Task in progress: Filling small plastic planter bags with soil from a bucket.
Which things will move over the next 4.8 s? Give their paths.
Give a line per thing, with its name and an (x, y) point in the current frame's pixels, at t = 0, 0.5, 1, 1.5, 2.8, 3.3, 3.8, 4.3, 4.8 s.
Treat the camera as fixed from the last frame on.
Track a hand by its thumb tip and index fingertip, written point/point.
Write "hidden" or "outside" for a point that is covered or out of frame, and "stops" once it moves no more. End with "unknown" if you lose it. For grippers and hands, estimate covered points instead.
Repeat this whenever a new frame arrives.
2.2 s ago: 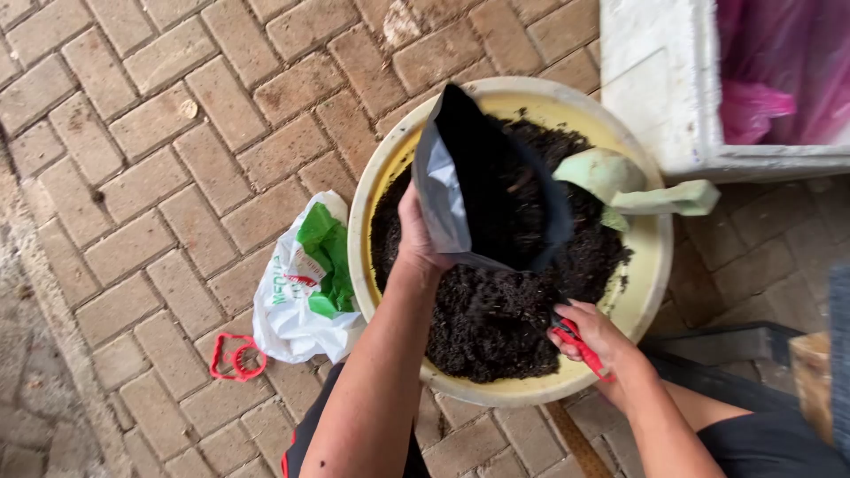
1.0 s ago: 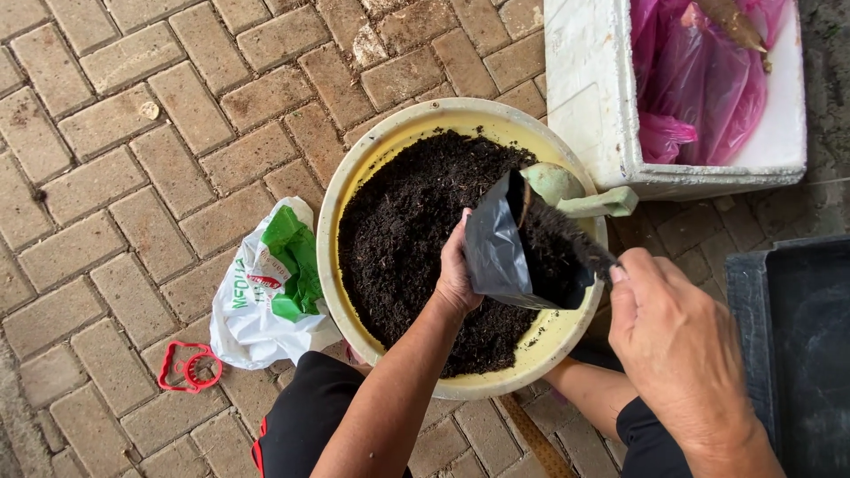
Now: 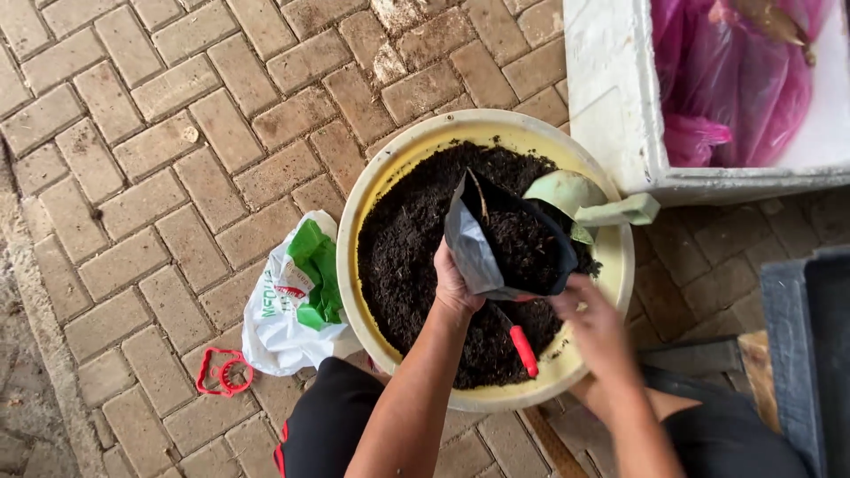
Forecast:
black plastic planter bag: (507, 242) (529, 254) (548, 268) (549, 276) (576, 299) (567, 291) (561, 311) (600, 313) (789, 338)
left hand: (448, 224)/(487, 221) (462, 230)/(502, 233) (489, 246)/(524, 244) (496, 251)/(536, 251) (515, 259)/(554, 261) (499, 256)/(546, 255) (500, 248)/(558, 249) (525, 260)/(559, 254) (702, 290)/(727, 284)
right hand: (555, 301)/(557, 285) (605, 324)/(607, 322) (598, 340)/(601, 338) (603, 359)/(605, 344) (601, 365)/(619, 339) (553, 368)/(558, 373) (614, 274)/(622, 276) (682, 321)/(704, 298) outside

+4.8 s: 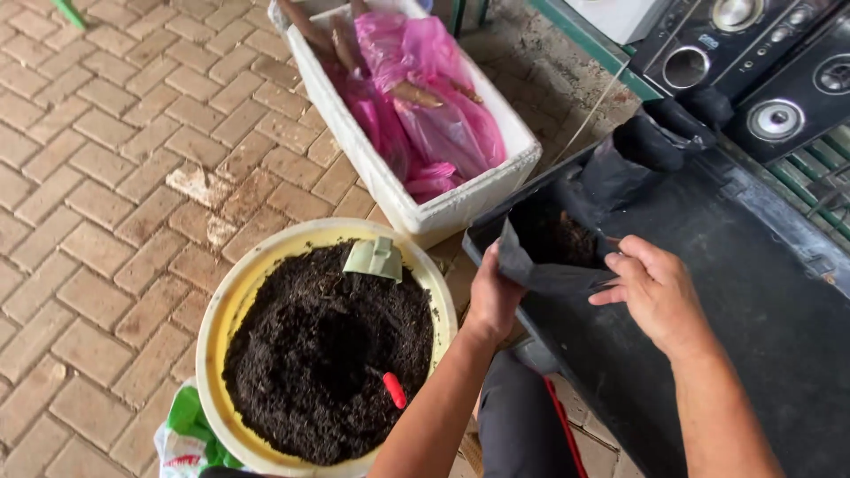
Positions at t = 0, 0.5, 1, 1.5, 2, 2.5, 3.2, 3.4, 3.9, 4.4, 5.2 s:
black plastic planter bag: (554, 247) (597, 238) (599, 238) (600, 241) (609, 250) (624, 201) (598, 163) (599, 163) (602, 152) (606, 151) (681, 133)
left hand: (492, 245)/(516, 232) (545, 226)/(537, 227) (545, 220)/(532, 237) (551, 210)/(540, 224) (555, 252)/(551, 271) (557, 201)/(558, 222) (525, 184)/(534, 199) (528, 181)/(531, 193) (529, 171)/(531, 189) (535, 169)/(532, 183) (348, 247)/(327, 242)
right hand: (614, 255)/(607, 270) (620, 248)/(623, 272) (618, 247)/(616, 271) (609, 265)/(611, 287) (612, 232)/(616, 243) (627, 189)/(631, 203) (557, 218)/(598, 187) (563, 219)/(599, 192) (621, 167)/(615, 174) (621, 165)/(611, 186) (441, 308)/(448, 304)

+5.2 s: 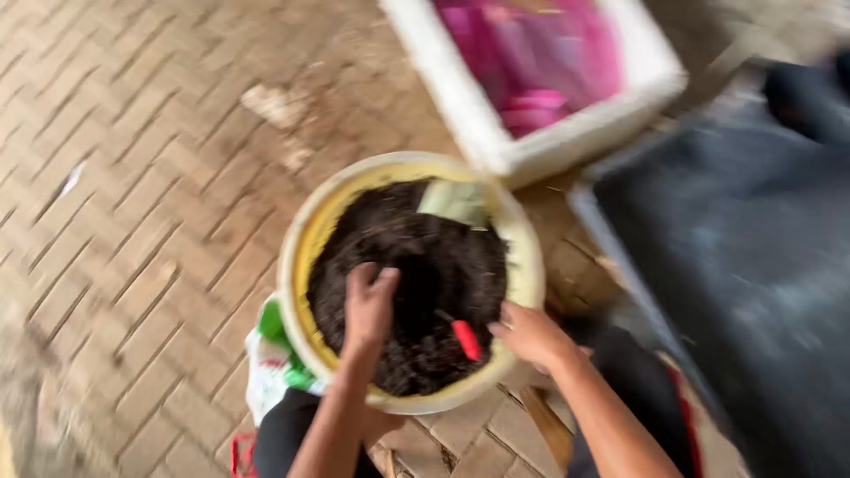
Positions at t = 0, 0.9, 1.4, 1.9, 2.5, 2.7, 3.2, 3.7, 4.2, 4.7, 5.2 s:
black plastic planter bag: hidden hidden outside outside (481, 365) (474, 385) (480, 399) (458, 382) (464, 408) (458, 388) (499, 384)
left hand: (390, 270)/(369, 262) (348, 302)/(345, 298) unknown
right hand: (489, 329)/(497, 323) (439, 374)/(451, 343) outside outside (510, 401)/(509, 380) (492, 407)/(484, 394) (497, 413)/(486, 409) (486, 405)/(489, 384) (480, 397)/(472, 403) (500, 395)/(515, 403) (528, 356)/(522, 349)

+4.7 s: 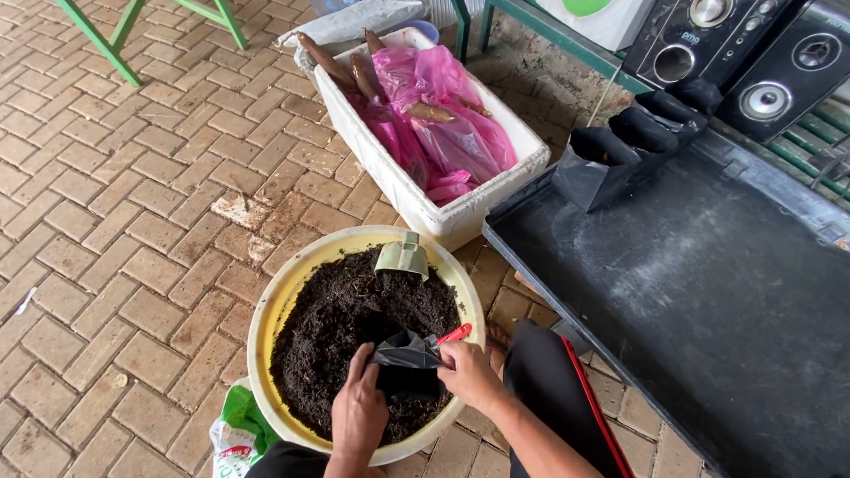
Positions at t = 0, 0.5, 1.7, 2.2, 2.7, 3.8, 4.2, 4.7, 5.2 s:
black plastic planter bag: (406, 364) (441, 361) (403, 316) (401, 320) (390, 332) (431, 317) (414, 329) (406, 335) (322, 314)
left hand: (367, 389)/(374, 361) (404, 382)/(411, 356) (392, 335)/(381, 339) (390, 343)/(373, 334) unknown
right hand: (443, 371)/(455, 373) (465, 338)/(460, 335) (422, 329)/(421, 326) (405, 338)/(406, 331) (405, 345)/(403, 343) (448, 309)/(456, 308) (418, 341)/(402, 310) (405, 354)/(392, 316) (471, 364)/(476, 347)

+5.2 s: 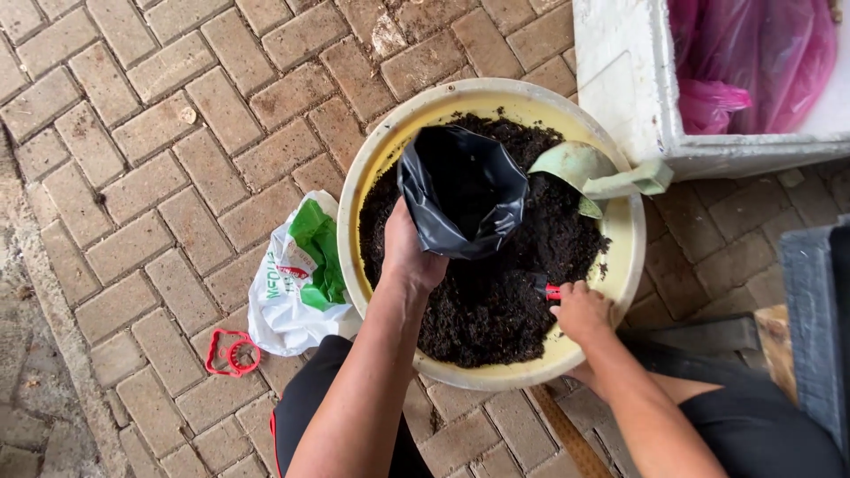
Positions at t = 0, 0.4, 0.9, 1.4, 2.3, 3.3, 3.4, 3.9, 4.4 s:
black plastic planter bag: (462, 190) (461, 183) (460, 182) (470, 177) (467, 171) (459, 175) (458, 177) (477, 175) (466, 177)
red-handled trowel: (547, 289) (525, 296) (470, 337) (498, 316) (474, 318) (488, 310) (494, 329) (494, 329) (498, 311)
left hand: (421, 186)/(446, 193) (407, 181)/(429, 185) (410, 174)/(432, 169) (413, 171)/(439, 166) (409, 175)/(433, 172) (392, 171)/(419, 170) (391, 168)/(421, 168) (407, 167)/(435, 168) (409, 180)/(432, 179)
right hand: (556, 308)/(568, 293) (531, 313)/(544, 308) (499, 355)/(496, 349) (527, 334)/(527, 332) (495, 336)/(491, 329) (501, 324)/(516, 310) (468, 336)/(471, 306) (444, 390)/(422, 357) (502, 305)/(528, 284)

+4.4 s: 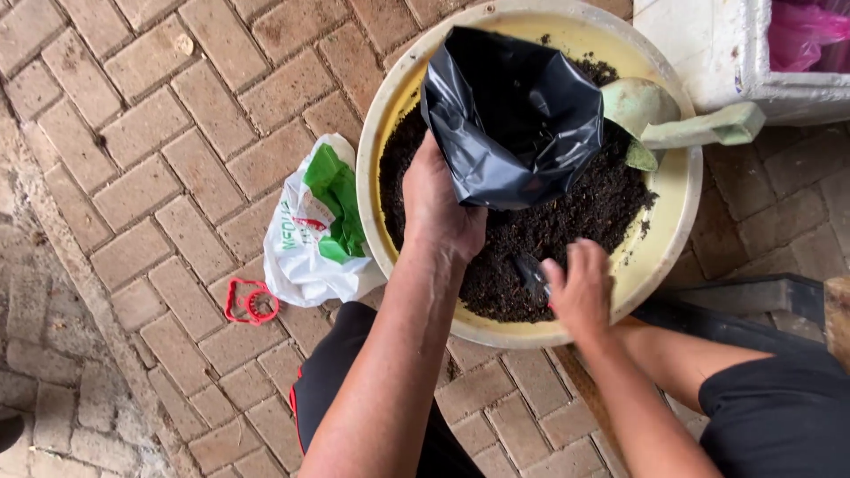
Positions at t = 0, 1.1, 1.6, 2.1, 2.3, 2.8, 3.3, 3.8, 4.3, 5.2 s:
black plastic planter bag: (513, 118) (523, 147) (531, 172) (516, 194) (480, 200) (498, 203) (550, 216) (558, 193) (546, 183) (508, 197)
red-handled trowel: (538, 280) (497, 280) (597, 225) (548, 286) (543, 288) (635, 288) (688, 247) (661, 182) (739, 173) (560, 271)
left hand: (440, 121)/(469, 120) (459, 139)/(482, 142) (461, 156)/(497, 160) (452, 157)/(486, 159) (431, 168)/(455, 176) (456, 158)/(468, 172) (522, 174)/(551, 179) (506, 158)/(559, 173) (473, 148)/(537, 150) (457, 164)/(506, 163)
right hand: (534, 268)/(562, 245) (524, 281)/(515, 274) (602, 237)/(601, 241) (548, 273)/(543, 276) (542, 271)/(538, 277) (623, 263)/(608, 258) (649, 207)/(618, 207) (669, 180)/(662, 188) (746, 193)/(740, 202) (560, 261)/(562, 259)

